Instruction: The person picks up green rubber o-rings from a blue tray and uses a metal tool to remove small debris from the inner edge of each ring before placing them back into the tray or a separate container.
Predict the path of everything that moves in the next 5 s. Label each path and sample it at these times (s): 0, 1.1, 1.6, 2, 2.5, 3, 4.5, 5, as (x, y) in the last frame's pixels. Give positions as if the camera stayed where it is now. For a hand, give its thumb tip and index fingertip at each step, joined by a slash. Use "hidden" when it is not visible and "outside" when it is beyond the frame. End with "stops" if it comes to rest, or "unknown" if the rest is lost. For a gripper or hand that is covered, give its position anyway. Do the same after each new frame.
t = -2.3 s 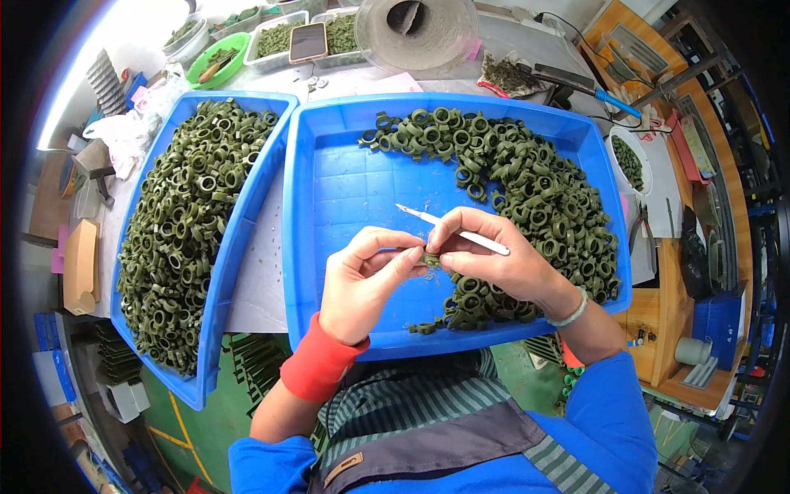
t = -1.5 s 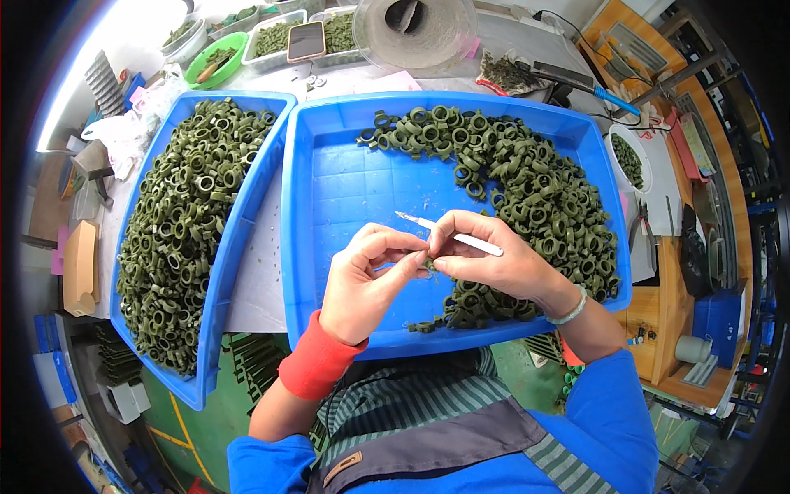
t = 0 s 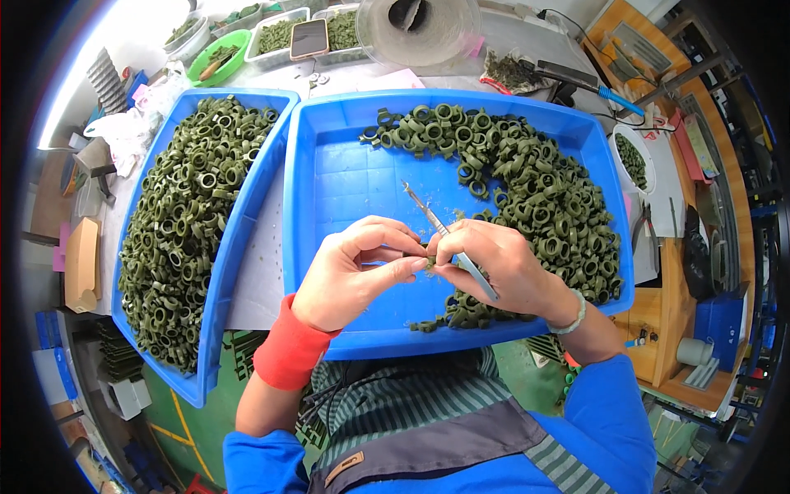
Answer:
left hand: (412, 262)/(416, 249) (406, 267)/(418, 257) (409, 262)/(421, 252) (405, 261)/(419, 247) (417, 265)/(425, 240) (407, 257)/(426, 241) (413, 258)/(422, 237) (412, 247)/(422, 230)
right hand: (440, 268)/(448, 255) (442, 279)/(448, 264) (442, 277)/(449, 263) (443, 273)/(450, 256) (442, 263)/(449, 241) (446, 266)/(453, 246) (448, 249)/(438, 245) (441, 256)/(442, 246)

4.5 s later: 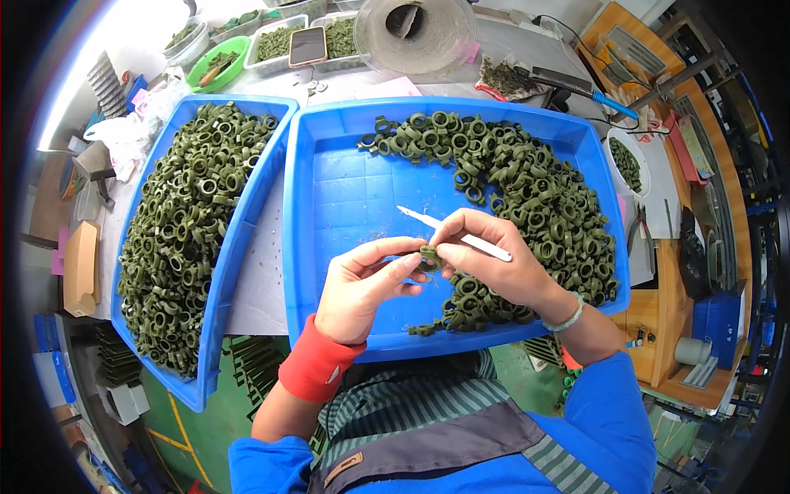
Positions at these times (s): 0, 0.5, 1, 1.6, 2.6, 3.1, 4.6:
metal scalpel: (456, 233) (453, 237) (453, 237) (450, 232) (452, 228) (451, 226) (462, 211)
left hand: (411, 263)/(419, 242) (410, 252)/(420, 235) (417, 253)/(426, 236) (401, 245)/(409, 229) (412, 251)/(417, 233) (400, 243)/(405, 230) (410, 257)/(414, 235)
right hand: (445, 253)/(436, 249) (439, 261)/(440, 251) (438, 264)/(441, 252) (439, 261)/(438, 244) (439, 256)/(436, 241) (440, 258)/(434, 238) (439, 245)/(435, 221)

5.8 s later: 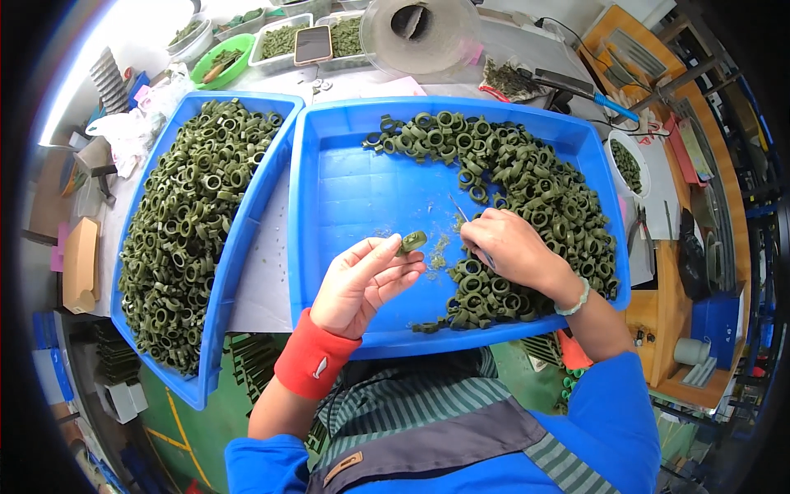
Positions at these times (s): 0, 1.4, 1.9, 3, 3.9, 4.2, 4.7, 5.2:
metal scalpel: (473, 235) (473, 213) (464, 224) (472, 211) (468, 222) stops
green rubber ring: (412, 242) (404, 255) (412, 275) (419, 276) (416, 281) (414, 278) (389, 260) (392, 259)
green rubber ring: hidden (434, 242) (433, 250) (433, 254) (435, 264) (433, 257) (436, 253) (429, 260)
left hand: (390, 241)/(402, 243) (419, 256)/(422, 242) (416, 248)/(421, 234) (419, 250)/(440, 241) (417, 258)/(436, 250) (416, 255)/(439, 237) (414, 264)/(421, 245) (410, 265)/(423, 252)
right hand: (480, 246)/(476, 243) (447, 251)/(453, 233) (446, 257)/(448, 241) (450, 257)/(449, 234) (458, 260)/(457, 247) (452, 267)/(447, 244) (449, 260)/(453, 247) (448, 265)/(454, 253)

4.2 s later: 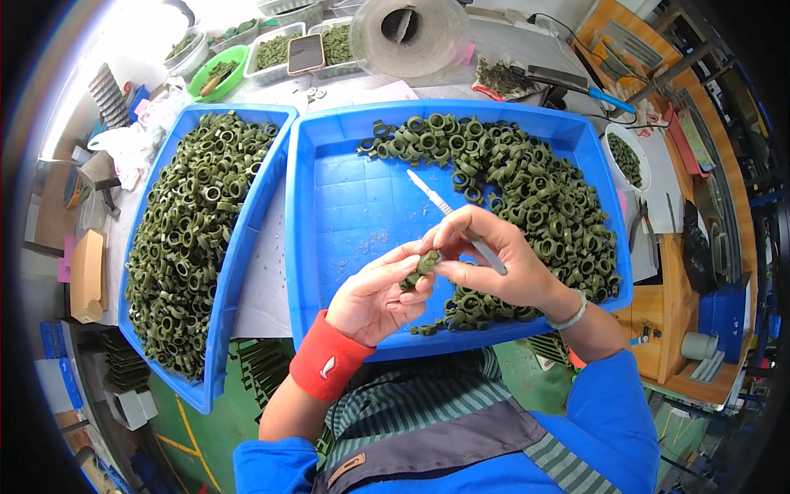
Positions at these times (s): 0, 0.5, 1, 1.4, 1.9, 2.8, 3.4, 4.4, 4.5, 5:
metal scalpel: (458, 222) (462, 225) (460, 228) (472, 218) (471, 217) (465, 228) (453, 238) (502, 203) (506, 191) (476, 260)
green rubber ring: (409, 282) (384, 264) (388, 263) (390, 263) (394, 267) (388, 268) (388, 287) hidden hidden hidden
left hand: (410, 259)/(433, 239) (408, 267)/(415, 248) (405, 268)/(418, 255) (382, 254)/(400, 233) (387, 264)/(415, 249) (392, 267)/(407, 243) (423, 291)/(415, 278) (219, 138)/(217, 118) (210, 157)/(204, 137) (417, 264)/(424, 246)
right hand: (445, 269)/(439, 247) (443, 263)/(446, 250) (442, 268)/(447, 256) (450, 257)/(454, 246) (447, 255)/(453, 242) (443, 266)/(450, 255) (438, 272)/(442, 262) (487, 199)/(466, 184) (491, 194)/(473, 185) (473, 270)/(470, 262)

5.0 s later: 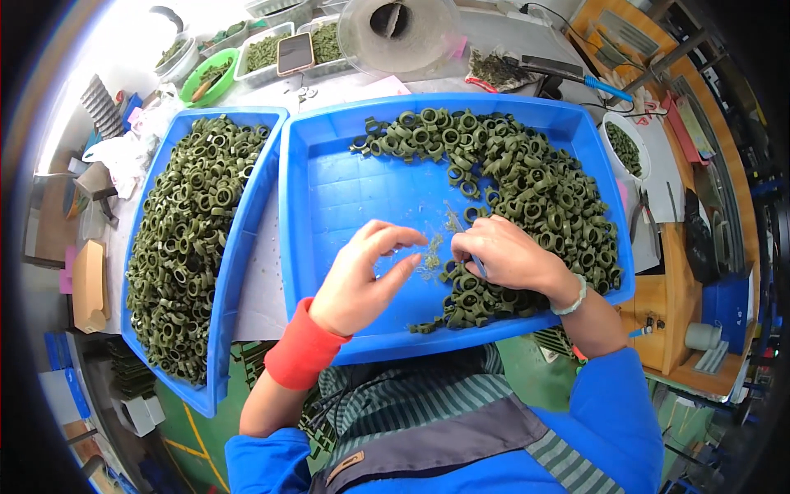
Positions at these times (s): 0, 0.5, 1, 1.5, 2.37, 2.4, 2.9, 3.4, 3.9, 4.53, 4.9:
metal scalpel: (474, 256) (466, 220) (465, 216) (466, 216) (466, 234) (461, 235) (469, 227) (472, 224) (474, 223) (457, 240) (459, 227)
green rubber ring: hidden (435, 254) (429, 255) (427, 257) (411, 238) (414, 236) (383, 239) (375, 258) (367, 279) (366, 288) (380, 304)
green rubber ring: hidden (435, 280) (411, 293) (404, 292) (402, 272) (406, 273) (413, 266) (418, 251) (416, 249) (377, 249) hidden
left hand: (413, 262)/(420, 244) (425, 270)/(428, 251) (414, 268)/(424, 252) (409, 267)/(417, 250) (399, 247)/(404, 234) (402, 246)/(406, 233) (367, 241)/(372, 216) (403, 255)/(412, 244) (403, 266)/(397, 238) (369, 249)/(386, 233) (402, 263)/(409, 253)
right hand: (472, 266)/(467, 258) (446, 258)/(442, 244) (442, 258)/(436, 241) (441, 265)/(437, 245) (427, 279)/(434, 249) (423, 288)/(429, 257) (432, 272)/(438, 253) (435, 264)/(440, 246) (435, 262)/(440, 244) (453, 276)/(454, 261) (456, 268)/(455, 252)

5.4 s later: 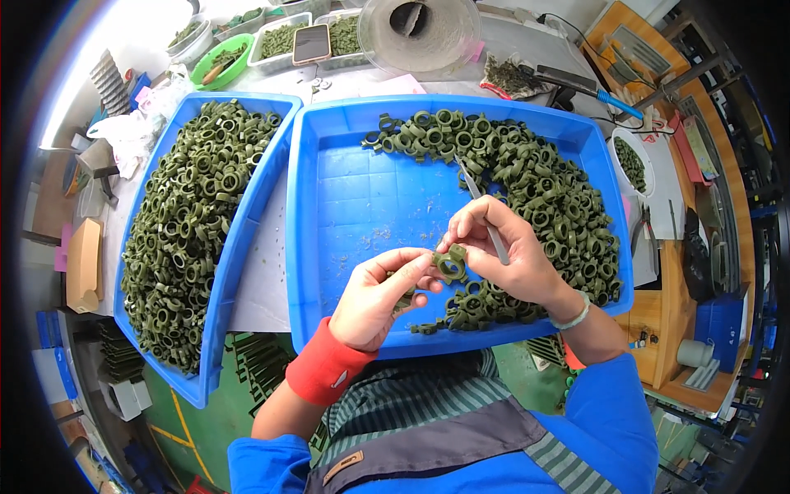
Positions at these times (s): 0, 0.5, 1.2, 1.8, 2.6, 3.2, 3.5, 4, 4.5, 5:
metal scalpel: (483, 210) (480, 215) (483, 224) (467, 237) (451, 259) (445, 261) (448, 260) (465, 245) (459, 236) (454, 248)
green rubber ring: (402, 299) (384, 275) (380, 275) (384, 280) (383, 308) (385, 316) (387, 312) (385, 311) (377, 309) hidden
green rubber ring: (449, 263) (440, 256) (435, 255) (431, 263) (419, 288) (413, 293) (414, 292) (419, 295) (414, 295) (407, 293)
left hand: (423, 260)/(435, 254) (423, 265)/(424, 253) (422, 271)/(420, 251) (421, 266)/(431, 246) (421, 301)/(428, 276) (417, 305)/(412, 290) (419, 305)/(412, 293) (417, 306)/(411, 300) (416, 306)/(418, 298) (407, 301)/(416, 302)
right hand: (463, 254)/(461, 235) (449, 261)/(450, 241) (447, 267)/(458, 251) (435, 290)/(447, 273) (430, 314)/(434, 293) (430, 312)/(427, 291) (432, 307)/(431, 285) (461, 275)/(461, 263) (441, 277)/(436, 266) (436, 284)/(427, 274)

